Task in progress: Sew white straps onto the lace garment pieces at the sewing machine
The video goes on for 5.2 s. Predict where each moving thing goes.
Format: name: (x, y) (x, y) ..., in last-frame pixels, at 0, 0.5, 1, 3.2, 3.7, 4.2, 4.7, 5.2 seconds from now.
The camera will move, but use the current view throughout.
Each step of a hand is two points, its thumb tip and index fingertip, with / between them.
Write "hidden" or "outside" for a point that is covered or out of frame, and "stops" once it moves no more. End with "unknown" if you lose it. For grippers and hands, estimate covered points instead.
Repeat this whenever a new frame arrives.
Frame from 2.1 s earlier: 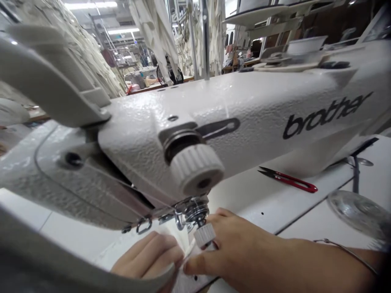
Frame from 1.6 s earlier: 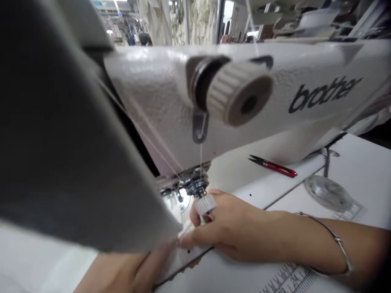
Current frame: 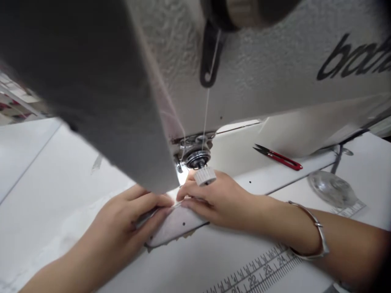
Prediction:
white lace garment piece with strap: (79, 226) (85, 227) (81, 230) (72, 232) hidden hidden hidden hidden
left hand: (165, 211)/(173, 209) (167, 214)/(175, 213) (161, 215)/(175, 207) (164, 197)/(172, 194) (163, 193)/(170, 195) (163, 188)/(166, 187) (163, 188)/(166, 188) (163, 187)/(164, 190)
right hand: (184, 202)/(177, 202) (186, 203)/(184, 206) (190, 201)/(190, 206) (185, 184)/(183, 190) unknown

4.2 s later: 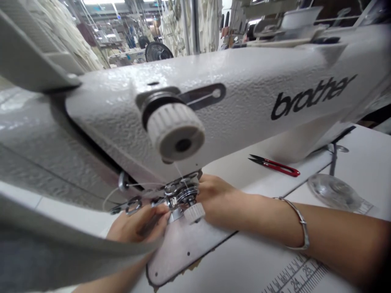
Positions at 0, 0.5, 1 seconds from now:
right hand: (189, 201)/(183, 208) (181, 203)/(183, 209) (183, 203)/(179, 210)

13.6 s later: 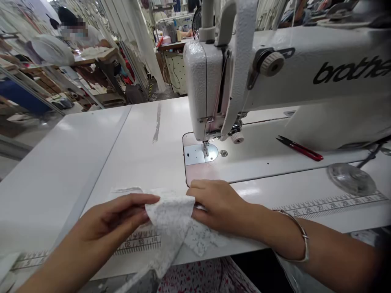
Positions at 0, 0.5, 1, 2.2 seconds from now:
white lace garment piece with strap: (171, 224) (129, 236) (163, 221) (195, 188)
right hand: (191, 210)/(195, 210) (184, 222)/(186, 213) (185, 213)/(185, 207) (209, 174)/(197, 169)

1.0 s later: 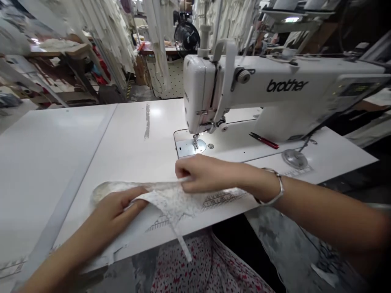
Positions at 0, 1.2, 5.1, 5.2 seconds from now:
white lace garment piece with strap: (165, 202) (191, 171) (192, 165) (189, 168)
left hand: (150, 198)/(153, 200) (194, 166)/(193, 177) unknown
right hand: (185, 192)/(185, 186) (203, 159)/(193, 156) (205, 164)/(189, 150) (205, 164)/(189, 150)

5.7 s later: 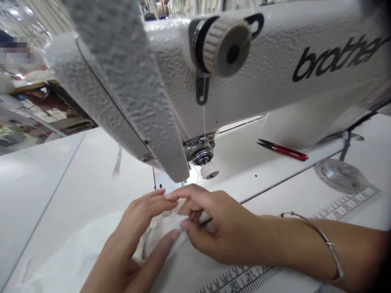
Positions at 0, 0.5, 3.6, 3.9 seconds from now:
white lace garment piece with strap: (156, 236) (156, 237) (185, 199) (186, 205)
left hand: (169, 230)/(172, 205) (173, 229)/(174, 215) (175, 214)/(182, 203) (179, 202)/(181, 204)
right hand: (190, 228)/(165, 201) (188, 228)/(165, 197) (206, 212)/(201, 215) (211, 209)/(200, 215)

